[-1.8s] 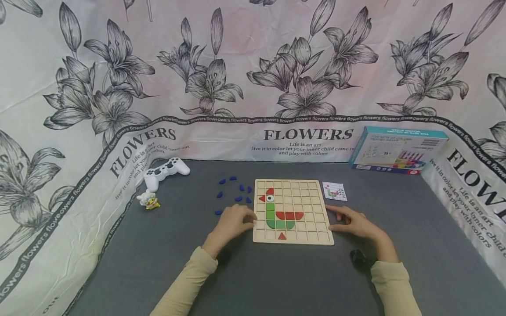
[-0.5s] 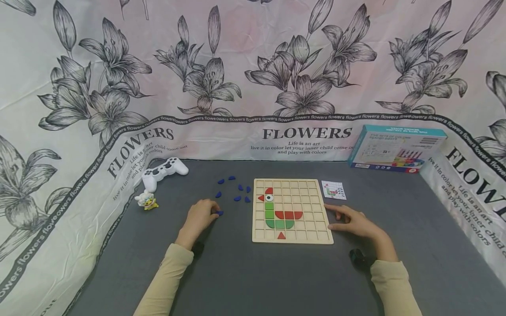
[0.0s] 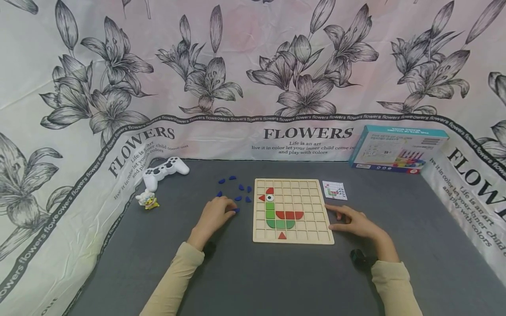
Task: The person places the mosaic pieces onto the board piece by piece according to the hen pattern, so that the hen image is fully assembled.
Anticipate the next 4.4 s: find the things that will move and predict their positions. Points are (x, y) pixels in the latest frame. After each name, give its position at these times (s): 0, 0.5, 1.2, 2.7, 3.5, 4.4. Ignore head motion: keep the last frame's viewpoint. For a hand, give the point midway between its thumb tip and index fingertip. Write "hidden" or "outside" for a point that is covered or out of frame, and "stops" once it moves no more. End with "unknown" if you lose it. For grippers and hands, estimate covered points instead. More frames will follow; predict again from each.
blue semicircle mosaic piece: (236, 210) (257, 211) (278, 208) (300, 208) stops
left hand: (240, 210) (260, 210) (281, 209) (302, 206) (274, 198) (226, 193)

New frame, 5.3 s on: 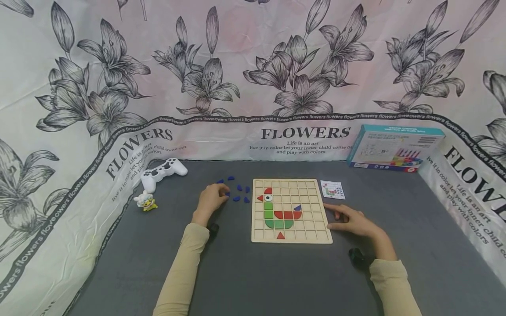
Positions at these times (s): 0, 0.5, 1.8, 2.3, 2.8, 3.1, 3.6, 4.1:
blue semicircle mosaic piece: (228, 193) (248, 196) (296, 197) (302, 197) (306, 199) stops
left hand: (233, 193) (253, 196) (301, 196) (307, 196) (309, 196) (308, 196) (291, 192) (265, 189)

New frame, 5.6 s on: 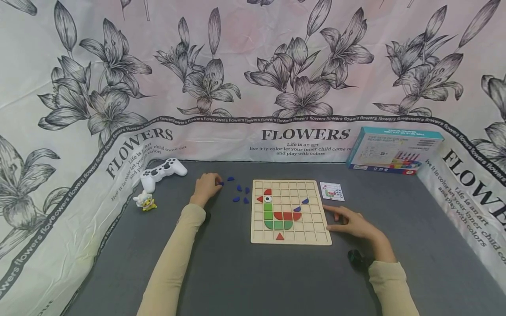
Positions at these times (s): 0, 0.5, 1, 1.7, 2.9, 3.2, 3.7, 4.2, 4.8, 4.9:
blue semicircle mosaic piece: (221, 183) (231, 185) (247, 187) (274, 195) (305, 205) stops
left hand: (226, 183) (235, 185) (252, 188) (279, 195) (310, 205) (311, 206) (310, 207) (294, 198) (259, 187) (254, 186)

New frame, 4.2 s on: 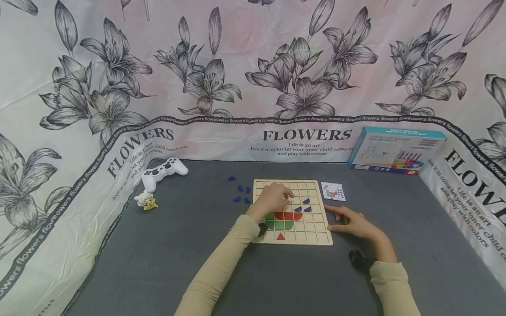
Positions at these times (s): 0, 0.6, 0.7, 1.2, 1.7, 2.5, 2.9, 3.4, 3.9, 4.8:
blue semicircle mosaic piece: (232, 178) (232, 178) (232, 178) (232, 178) (231, 179) (233, 182) (232, 182) (241, 184) (258, 190) (295, 207)
left hand: (296, 199) (260, 187) (255, 186) (239, 183) (238, 180) (238, 183) (238, 182) (248, 184) (264, 191) (301, 206)

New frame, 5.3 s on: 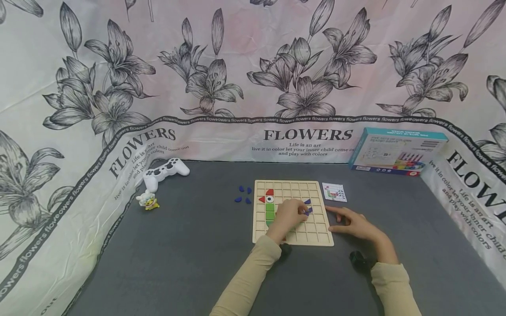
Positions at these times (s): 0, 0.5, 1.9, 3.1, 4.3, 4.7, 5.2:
blue semicircle mosaic piece: (238, 199) (238, 199) (238, 199) (239, 200) (266, 203) (281, 207) (300, 204)
left hand: (311, 213) (316, 216) (281, 203) (244, 200) (272, 204) (287, 208) (304, 204)

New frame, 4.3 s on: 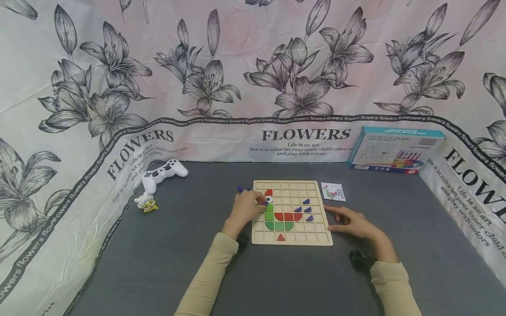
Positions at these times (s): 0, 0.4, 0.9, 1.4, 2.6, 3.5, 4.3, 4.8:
blue semicircle mosaic piece: (265, 204) (280, 208) (298, 204) (310, 201) stops
left hand: (271, 204) (286, 208) (303, 204) (314, 200) (315, 198) (282, 190) (246, 188) (245, 191)

